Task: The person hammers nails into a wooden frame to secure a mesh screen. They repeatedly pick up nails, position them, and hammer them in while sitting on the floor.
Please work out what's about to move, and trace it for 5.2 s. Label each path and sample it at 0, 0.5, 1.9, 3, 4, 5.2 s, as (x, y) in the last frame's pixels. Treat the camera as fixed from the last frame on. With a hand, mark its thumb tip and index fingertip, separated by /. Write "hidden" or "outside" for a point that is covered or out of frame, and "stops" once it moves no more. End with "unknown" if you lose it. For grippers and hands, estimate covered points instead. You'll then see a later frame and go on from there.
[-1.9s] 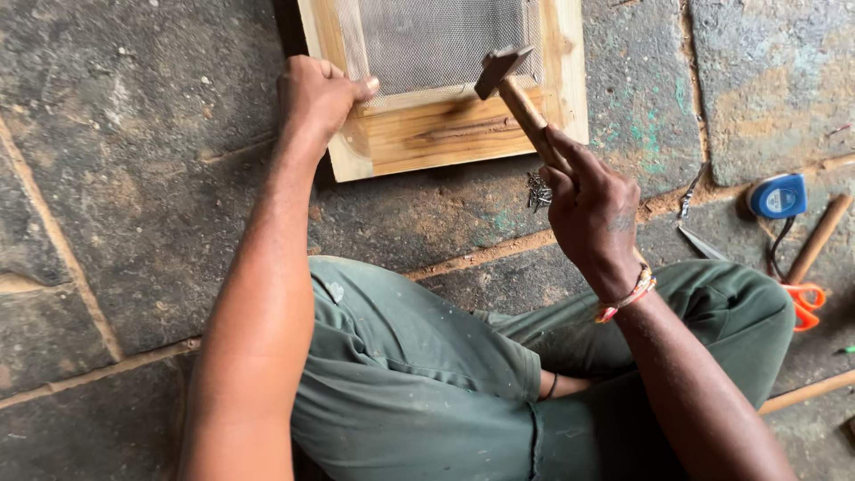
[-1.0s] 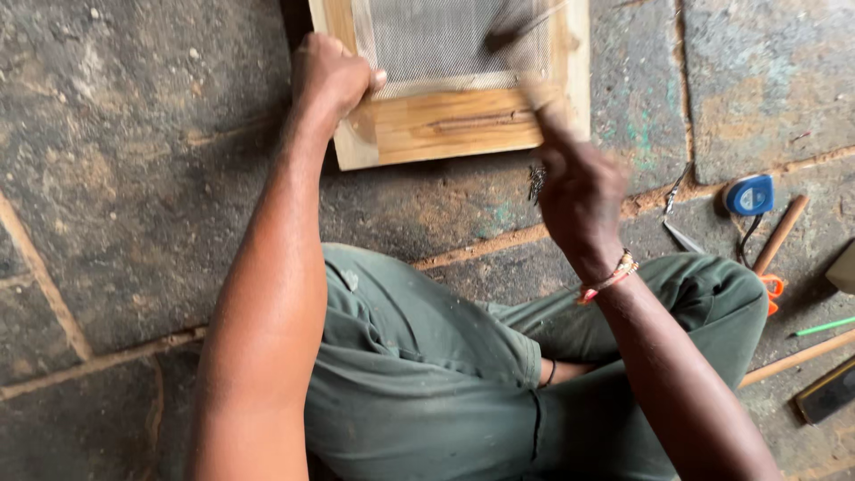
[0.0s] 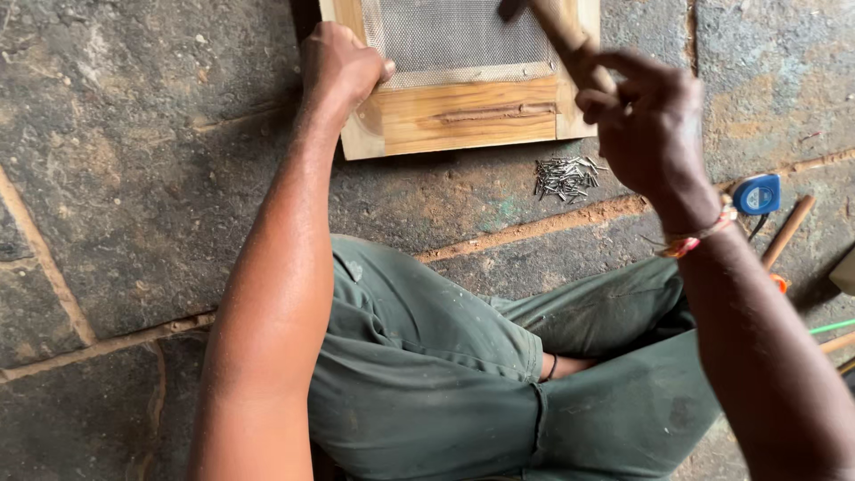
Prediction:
wooden-handled hammer: (588, 69) (579, 82) (559, 136) (732, 124) stops
wooden frame with mesh screen: (461, 61) (459, 69) (450, 63) (445, 71) (523, 89) (523, 89)
small metal nail: hidden hidden hidden hidden (539, 164) (431, 101)
left hand: (383, 68)/(366, 80) (383, 70)/(367, 81) (380, 78)/(361, 80) (371, 76)/(322, 61) (531, 154)/(525, 170) (429, 98)/(421, 111)
right hand: (578, 104)/(577, 68) (579, 109)/(575, 70) (567, 158)/(561, 132) (577, 167)/(583, 171) (545, 175)/(557, 169) (662, 155)/(681, 142)

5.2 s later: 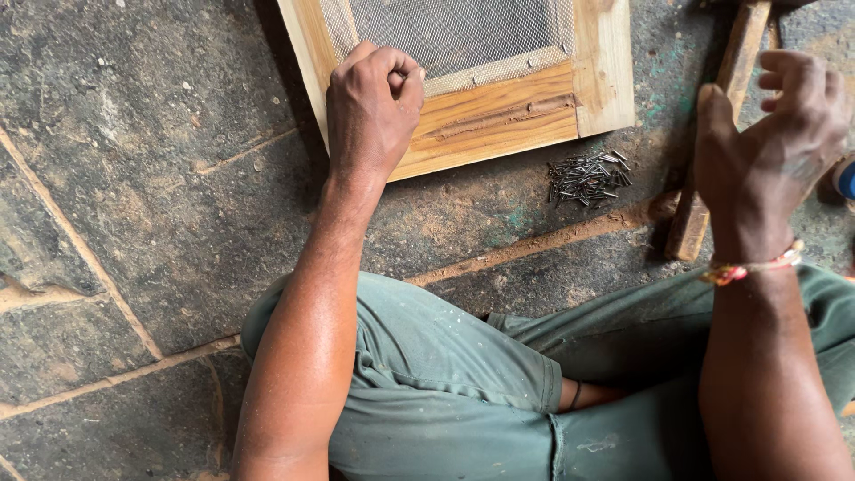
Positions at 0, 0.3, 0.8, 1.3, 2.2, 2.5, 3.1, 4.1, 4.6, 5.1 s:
wooden-handled hammer: (729, 91) (738, 108) (562, 72) (526, 52) (516, 105) (540, 122) (422, 177) (174, 208) (206, 222) (219, 215)
wooden frame with mesh screen: (468, 67) (468, 67) (468, 67) (468, 67) (468, 67) (468, 67) (446, 63) (420, 66) stops
small metal nail: (417, 76) (429, 85) (432, 84) (429, 81) (426, 81) (435, 77) (410, 84) stops
left hand: (413, 73)/(405, 90) (420, 83)/(416, 96) (429, 86)/(427, 97) (428, 88)/(424, 103) (427, 86)/(423, 88) (431, 89)/(426, 91) (395, 53)/(359, 56) (380, 55)/(372, 66) (381, 57)/(376, 67) (376, 54)/(370, 60)
right hand: (721, 111)/(747, 92) (723, 129)/(742, 124) (553, 77)/(548, 37) (523, 43)/(517, 32) (536, 106)/(528, 93) (544, 122)/(530, 101) (541, 188)/(546, 137) (486, 151)/(478, 105) (489, 136)/(491, 72) (489, 115)/(489, 52)

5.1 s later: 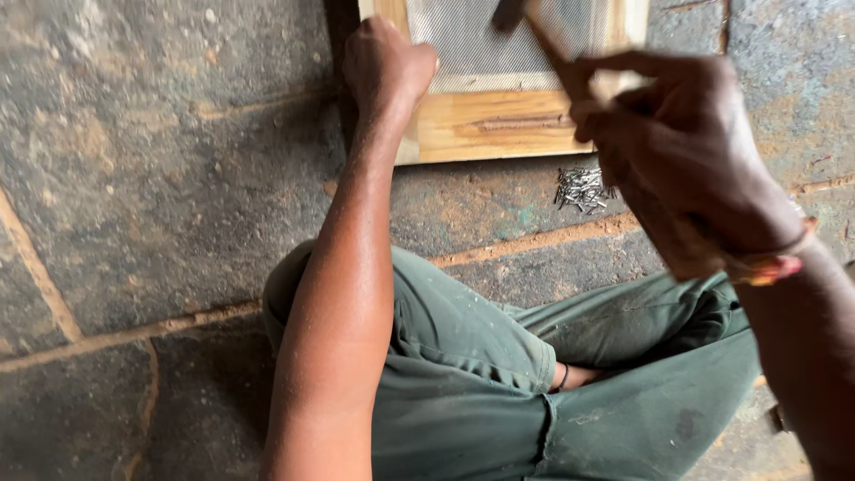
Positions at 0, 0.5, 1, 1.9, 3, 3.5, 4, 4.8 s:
wooden-handled hammer: (594, 114) (581, 137) (538, 133) (717, 166) (756, 138) stops
wooden frame with mesh screen: (505, 67) (504, 65) (494, 60) (495, 59) (627, 69) stops
small metal nail: hidden hidden hidden hidden hidden (596, 189) (592, 183) (586, 171)
left hand: (412, 55)/(408, 59) (413, 51)/(409, 60) (403, 57)/(401, 65) (397, 50)/(371, 58) (522, 103)/(525, 102) (574, 174)/(591, 180) (540, 143)/(538, 134) (575, 176)/(572, 175)
right hand: (582, 114)/(580, 63) (571, 145)/(567, 89) (541, 178)/(546, 142) (687, 172)/(702, 141) (608, 177)/(615, 173) (600, 193)/(587, 191) (534, 230)/(543, 233) (584, 177)/(599, 174)

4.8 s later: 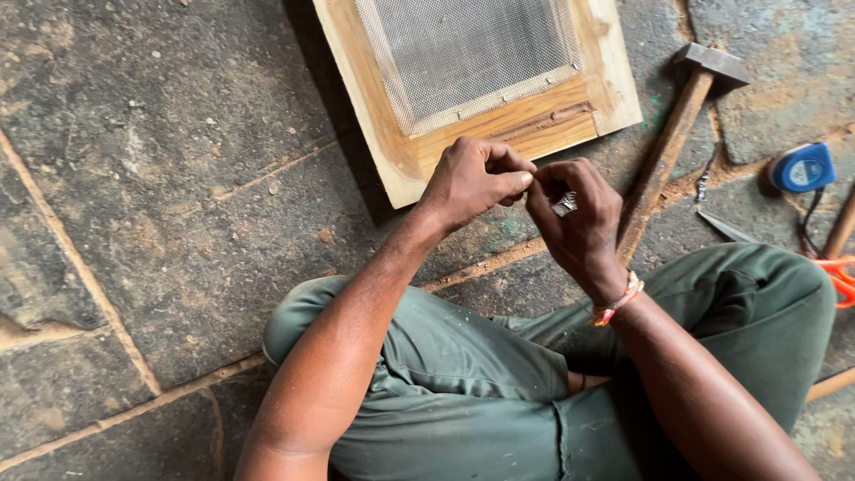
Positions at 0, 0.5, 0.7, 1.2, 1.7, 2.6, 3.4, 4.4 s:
wooden-handled hammer: (668, 147) (668, 147) (668, 147) (661, 129) (671, 136) (546, 133) (522, 130) (504, 155)
small metal nail: (533, 174) (396, 107) (399, 112) (399, 113) (400, 120) (402, 119) (399, 123) (402, 131)
left hand: (523, 181)/(525, 178) (393, 108)/(391, 115) (396, 112)/(394, 116) (392, 114)/(389, 122) (386, 118)/(386, 132) (393, 120)/(393, 125) (389, 125)/(385, 128) (390, 126)/(384, 131)
right hand: (530, 181)/(544, 175) (626, 130)/(647, 126) (641, 145)/(675, 126) (659, 160)/(674, 141) (661, 131)/(676, 117) (538, 147)/(532, 112) (518, 131)/(495, 93) (519, 154)/(494, 122)

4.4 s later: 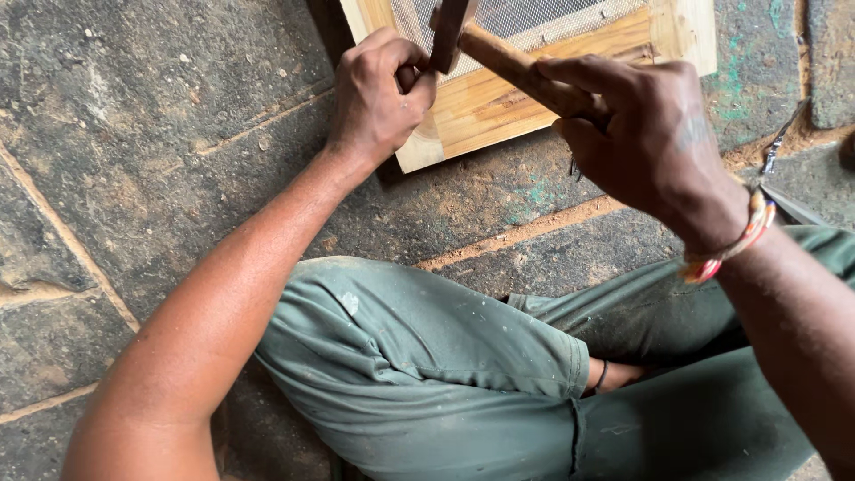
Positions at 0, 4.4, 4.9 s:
wooden-handled hammer: (561, 94) (479, 62) (485, 80)
right hand: (571, 105)/(546, 61) (553, 107)/(547, 54) (549, 122)/(537, 78)

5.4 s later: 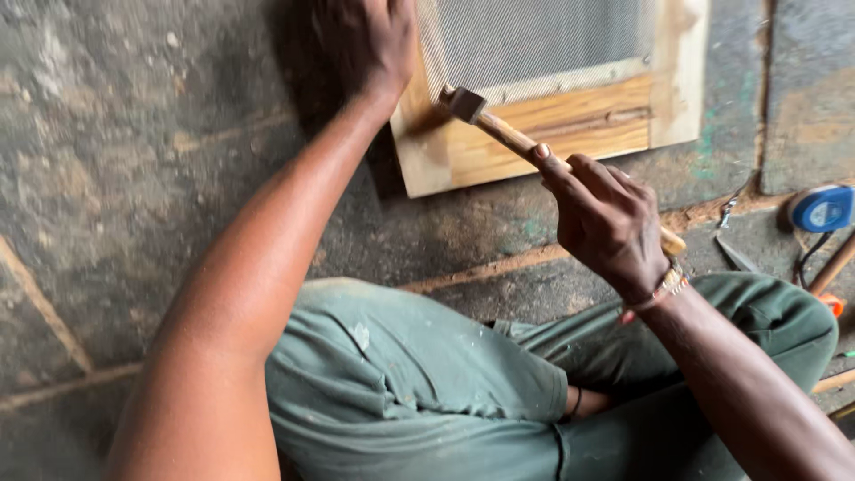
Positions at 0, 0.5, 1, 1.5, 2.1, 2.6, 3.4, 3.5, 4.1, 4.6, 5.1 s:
wooden-handled hammer: (534, 154) (757, 99) (811, 181) (839, 234) stops
wooden frame with mesh screen: (542, 75) (542, 41) outside outside outside outside (825, 122) (808, 132) outside (323, 31) (315, 48)
left hand: outside outside (575, 58)/outside (559, 94)/(495, 38) (476, 47)/(455, 55) (652, 98)/(624, 134) outside (594, 40)/(578, 35) (315, 106)/(314, 102) (308, 114)/(315, 102) (306, 127)/(316, 116)
right hand: (562, 177)/(547, 147) (702, 146)/(735, 111) (719, 149)/(770, 132) (686, 145)/(730, 122) (760, 148)/(795, 124) (763, 207)/(722, 181) (700, 319)/(718, 285) (729, 281)/(737, 238) outside (662, 197)/(658, 195) (635, 186)/(639, 187)

